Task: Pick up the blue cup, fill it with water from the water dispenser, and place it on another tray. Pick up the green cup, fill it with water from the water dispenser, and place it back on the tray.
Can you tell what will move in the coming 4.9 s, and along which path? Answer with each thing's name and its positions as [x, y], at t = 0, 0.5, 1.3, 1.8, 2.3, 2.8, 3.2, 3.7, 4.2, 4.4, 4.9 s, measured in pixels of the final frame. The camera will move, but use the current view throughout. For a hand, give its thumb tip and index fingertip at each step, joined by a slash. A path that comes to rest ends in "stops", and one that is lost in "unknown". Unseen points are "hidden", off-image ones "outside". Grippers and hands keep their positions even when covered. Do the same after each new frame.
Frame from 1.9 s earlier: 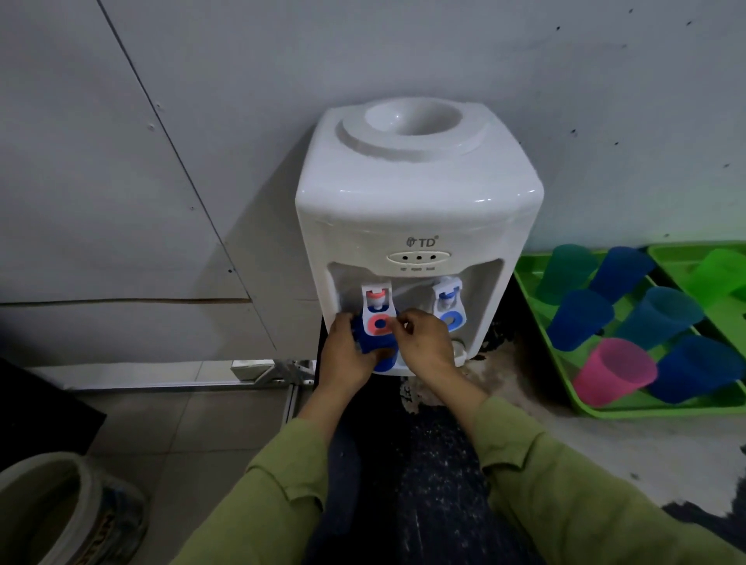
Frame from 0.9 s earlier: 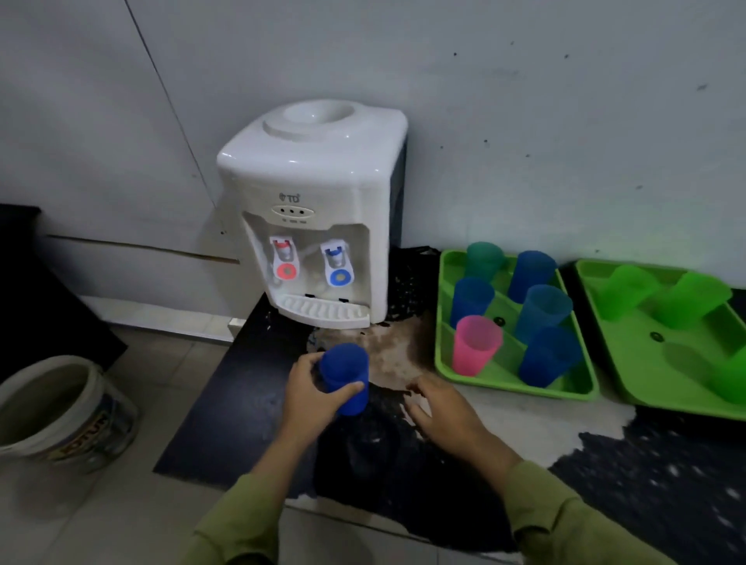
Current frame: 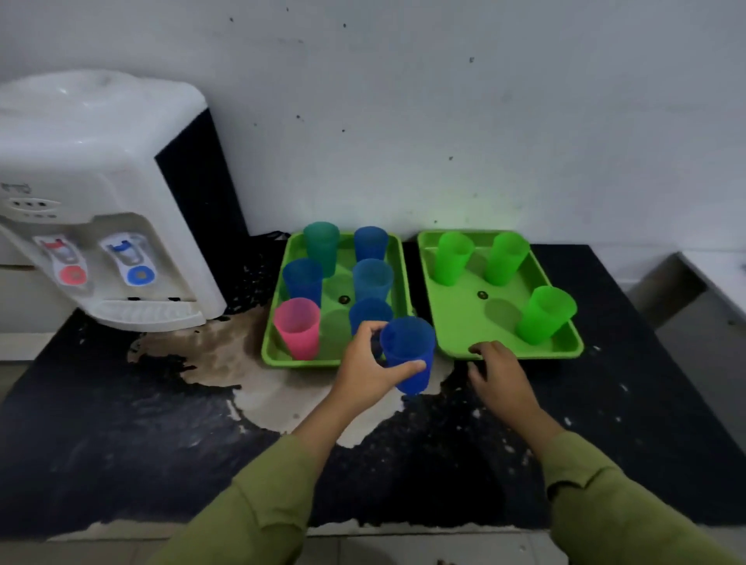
blue plastic cup: [408, 353] [464, 309] [463, 322] stops
bright green plastic cup: [545, 315] [545, 315] [545, 315] [539, 313] [541, 286] [371, 273] [226, 287] [137, 313] [103, 302] [104, 291] [105, 292]
left hand: [424, 365]/[395, 331] [493, 319]/[456, 290] [484, 335]/[446, 302] [464, 354]/[442, 324] [430, 347]/[417, 322] [234, 344]/[226, 320] [116, 313]/[106, 297] [40, 272]/[7, 254] outside outside [52, 268]/[55, 264]
right hand: [472, 368]/[475, 355] [508, 368]/[502, 350] [546, 350]/[568, 334] [530, 325]/[560, 306] [523, 301]/[572, 282] [334, 292]/[387, 268] [185, 310]/[232, 274] [106, 336]/[137, 296] [63, 311]/[103, 286] [66, 304]/[106, 275] [60, 302]/[103, 272]

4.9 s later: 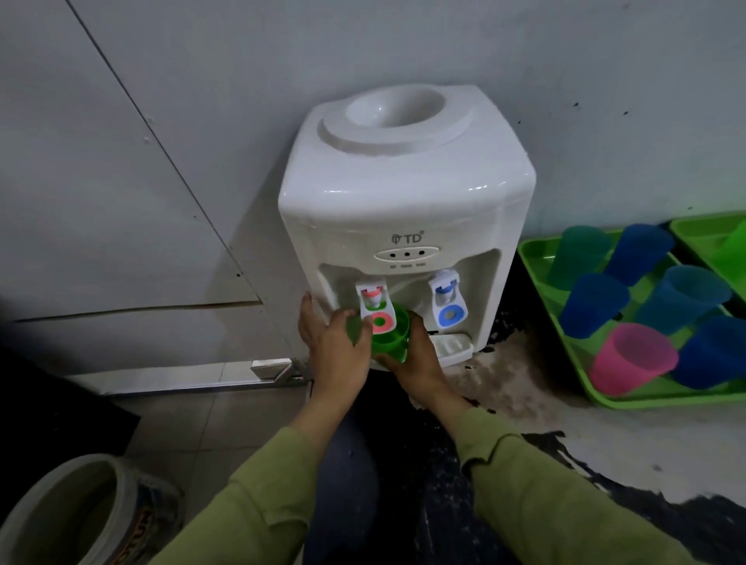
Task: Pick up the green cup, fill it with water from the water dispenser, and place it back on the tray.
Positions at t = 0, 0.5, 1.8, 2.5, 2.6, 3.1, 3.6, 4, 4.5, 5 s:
bright green plastic cup: [387, 334] [387, 333] [385, 331] [384, 331] [385, 331] [386, 332] [388, 337] [398, 353] [495, 414] [721, 456]
red dispenser tap lever: [380, 322] [379, 330] [362, 310] [364, 311] [364, 311] [365, 314] [381, 324] stops
left hand: [368, 318]/[358, 312] [359, 329]/[358, 336] [332, 303]/[342, 308] [334, 306]/[344, 312] [334, 303]/[347, 314] [342, 309]/[354, 321] [365, 320]/[365, 328] [364, 323]/[363, 324] [444, 423]/[437, 414] [623, 469]/[608, 457]
right hand: [371, 353]/[395, 313] [373, 354]/[396, 313] [376, 357]/[399, 313] [375, 357]/[399, 313] [375, 357]/[399, 313] [374, 356]/[399, 311] [369, 354]/[395, 315] [384, 373]/[408, 331] [492, 445]/[498, 383] [719, 490]/[726, 425]

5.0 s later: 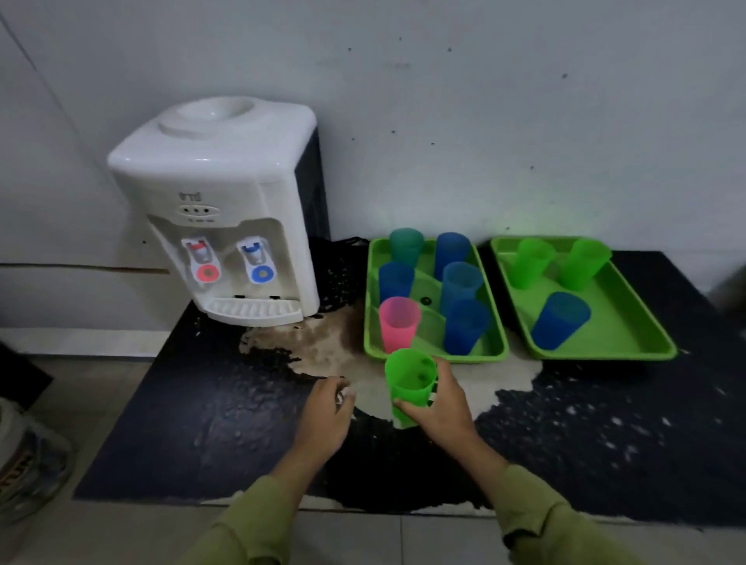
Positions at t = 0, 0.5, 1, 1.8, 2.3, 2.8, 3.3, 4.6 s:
bright green plastic cup: [410, 384] [587, 369] [640, 309] [620, 320] [620, 320] [620, 320] [620, 320] hidden
bright green plastic cup: [530, 263] [530, 263] [530, 263] [530, 263] [530, 263] [530, 258] [549, 231] [289, 313]
left hand: [349, 392]/[347, 385] [525, 371]/[517, 354] [554, 365]/[534, 331] [560, 304]/[542, 299] [554, 262]/[524, 239] [553, 260]/[521, 241] [579, 226]/[542, 207] [240, 278]/[234, 270]
right hand: [394, 402]/[418, 363] [569, 385]/[604, 351] [627, 324]/[659, 296] [661, 288]/[650, 287] [626, 308]/[621, 281] [626, 307]/[621, 281] [620, 244]/[616, 227] [272, 325]/[295, 296]

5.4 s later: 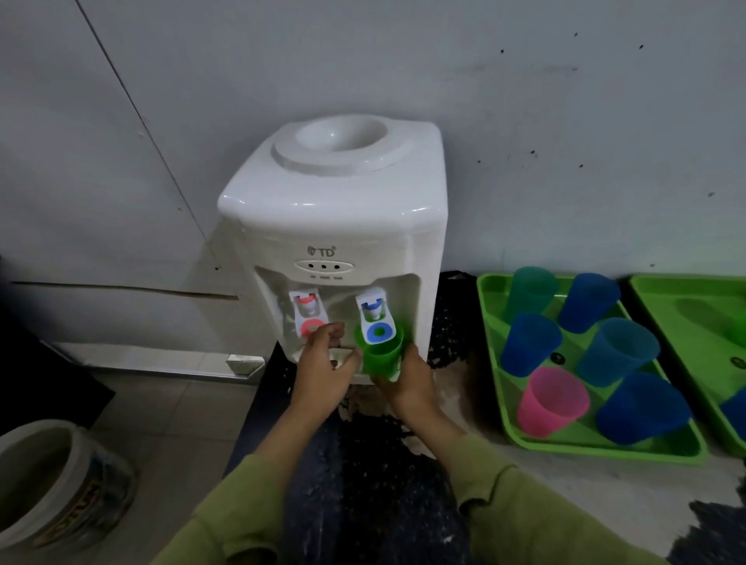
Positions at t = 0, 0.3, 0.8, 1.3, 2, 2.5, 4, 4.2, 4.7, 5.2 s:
bright green plastic cup: [381, 352] [378, 353] [379, 355] [379, 348] [379, 347] [380, 347] [376, 353] [378, 352] [398, 390] [551, 321]
blue dispenser tap lever: [380, 332] [380, 332] [381, 340] [385, 321] [384, 317] [384, 317] [375, 331] stops
left hand: [357, 351]/[343, 325] [385, 359]/[361, 318] [383, 354]/[366, 323] [385, 353]/[359, 323] [393, 358]/[362, 322] [391, 358]/[365, 324] [386, 362]/[366, 330] [385, 364]/[367, 331] [415, 399]/[386, 368] [579, 336]/[530, 305]
right hand: [380, 372]/[390, 349] [404, 336]/[404, 323] [393, 334]/[396, 342] [401, 313]/[399, 330] [411, 279]/[439, 253] [413, 277]/[438, 262] [383, 321]/[395, 331] [388, 324]/[403, 335] [458, 361]/[467, 351] [620, 310]/[625, 297]

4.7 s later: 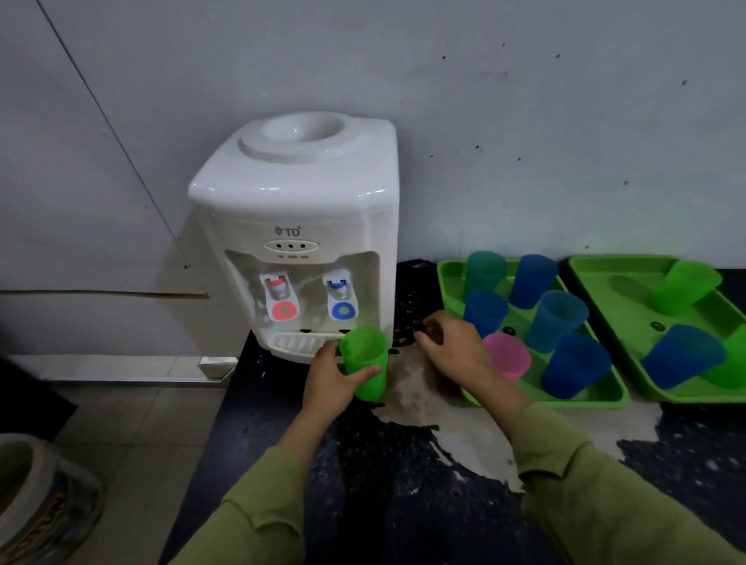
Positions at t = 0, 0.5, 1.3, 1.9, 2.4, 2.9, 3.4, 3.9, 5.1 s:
bright green plastic cup: [365, 362] [490, 288] [649, 272] [627, 285] [624, 290] stops
bright green plastic cup: [684, 287] [684, 287] [684, 287] [681, 286] [688, 272] [676, 237] [533, 259] [389, 323] [282, 319]
left hand: [380, 367]/[354, 344] [513, 297]/[474, 275] [677, 283]/[631, 259] [654, 295]/[611, 273] [663, 278]/[619, 255] [624, 261]/[599, 249] [486, 291]/[474, 276] [336, 326]/[331, 314] [249, 295]/[228, 276]
right hand: [416, 330]/[425, 322] [549, 276]/[554, 266] [720, 277]/[723, 262] [690, 291]/[715, 259] [692, 274]/[716, 247] [676, 245]/[704, 209] [521, 264]/[549, 227] [371, 332]/[399, 289] [271, 336]/[297, 299]

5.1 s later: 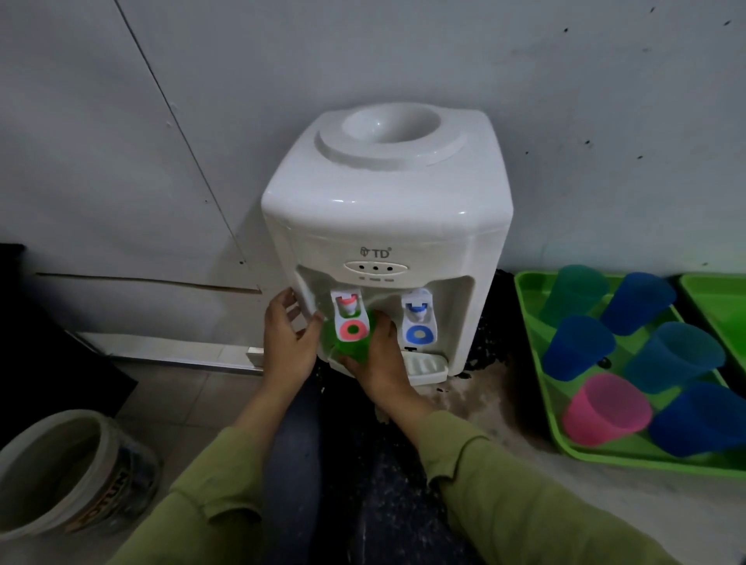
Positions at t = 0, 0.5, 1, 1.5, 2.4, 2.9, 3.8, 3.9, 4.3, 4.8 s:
bright green plastic cup: [350, 338] [355, 348] [350, 347] [349, 344] [350, 342] [350, 342] [351, 340] [349, 340] [346, 347] [351, 361]
red dispenser tap lever: [352, 330] [352, 330] [353, 329] [360, 330] [367, 307] [367, 307] [367, 314] [369, 321] [357, 330] [354, 329]
left hand: [317, 312]/[294, 289] [324, 348]/[306, 321] [364, 365]/[341, 327] [360, 359]/[335, 326] [358, 361]/[337, 323] [358, 361]/[337, 320] [358, 360]/[340, 320] [358, 361]/[339, 326] [354, 359]/[337, 332] [364, 372]/[340, 339]
right hand: [338, 357]/[366, 316] [375, 362]/[381, 345] [366, 322]/[372, 332] [374, 322]/[372, 341] [398, 266]/[419, 209] [404, 265]/[422, 212] [371, 302]/[370, 323] [373, 312]/[371, 327] [365, 325]/[370, 335] [390, 358]/[397, 360]

